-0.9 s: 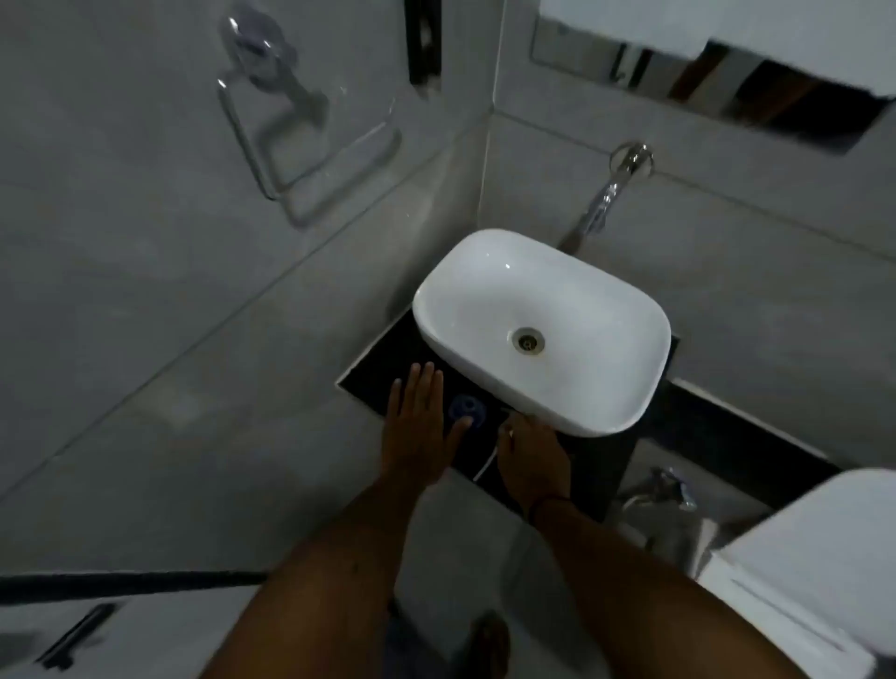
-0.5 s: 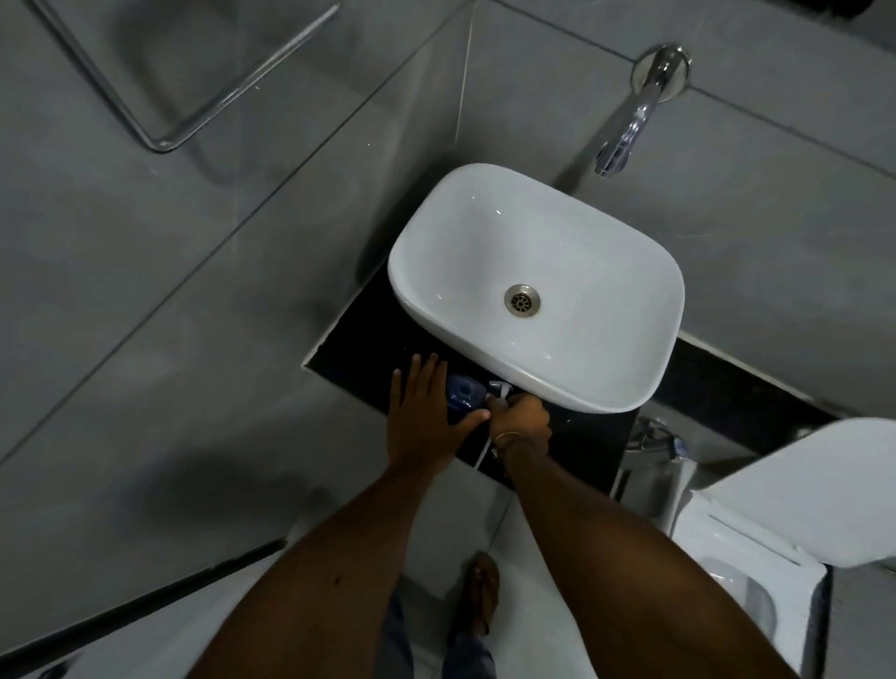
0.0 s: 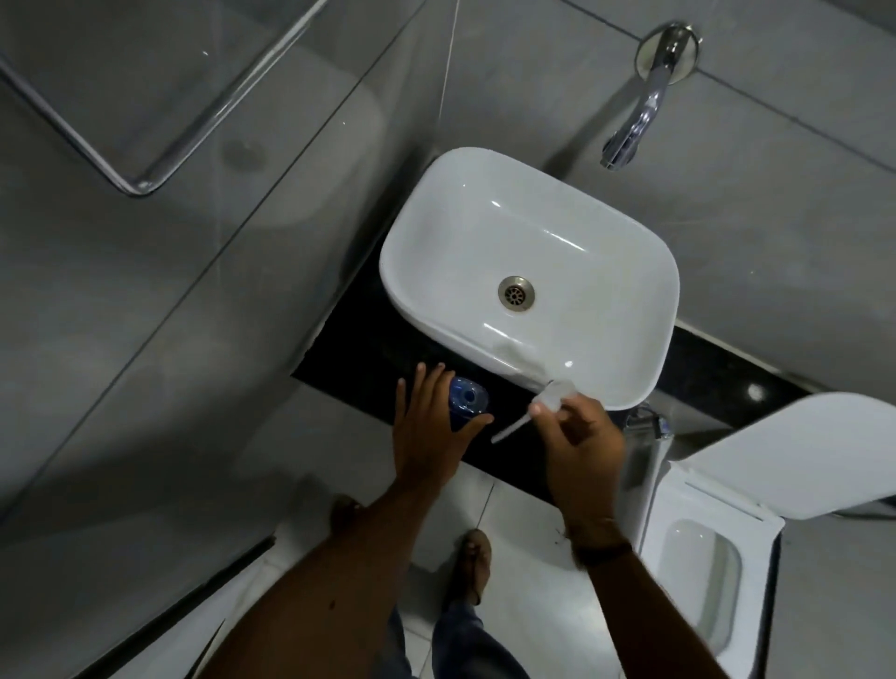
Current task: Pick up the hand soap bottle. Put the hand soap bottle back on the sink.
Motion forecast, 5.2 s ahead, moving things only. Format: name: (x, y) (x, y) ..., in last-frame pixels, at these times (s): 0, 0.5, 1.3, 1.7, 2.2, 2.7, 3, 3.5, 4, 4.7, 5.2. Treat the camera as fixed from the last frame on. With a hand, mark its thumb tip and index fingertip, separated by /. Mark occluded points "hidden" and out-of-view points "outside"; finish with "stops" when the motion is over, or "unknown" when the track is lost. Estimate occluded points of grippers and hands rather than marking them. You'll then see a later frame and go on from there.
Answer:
blue hand soap bottle: (468, 399) (465, 400) (466, 398) (465, 397) (463, 394) (462, 390) (464, 394) (462, 394) (465, 400) (390, 354) (363, 344)
white soap pump with tube: (543, 405) (497, 379) (475, 397) (472, 396) (472, 395) (472, 389) (470, 394) (469, 395) (473, 394) (394, 346) (365, 336)
left hand: (490, 413)/(447, 373) (486, 411)/(447, 374) (462, 406)/(446, 377) (465, 405)/(445, 375) (465, 401)/(447, 378) (468, 409)/(449, 380) (462, 407)/(446, 377) (465, 399)/(447, 378) (485, 417)/(446, 377) (404, 368)/(369, 330) (378, 360)/(343, 320)
right hand: (538, 412)/(548, 417) (489, 389)/(494, 375) (446, 417)/(471, 402) (457, 414)/(483, 395) (449, 400)/(472, 402) (453, 387)/(474, 392) (444, 405)/(484, 390) (454, 405)/(475, 382) (502, 392)/(487, 393) (412, 358)/(404, 354) (386, 350)/(382, 347)

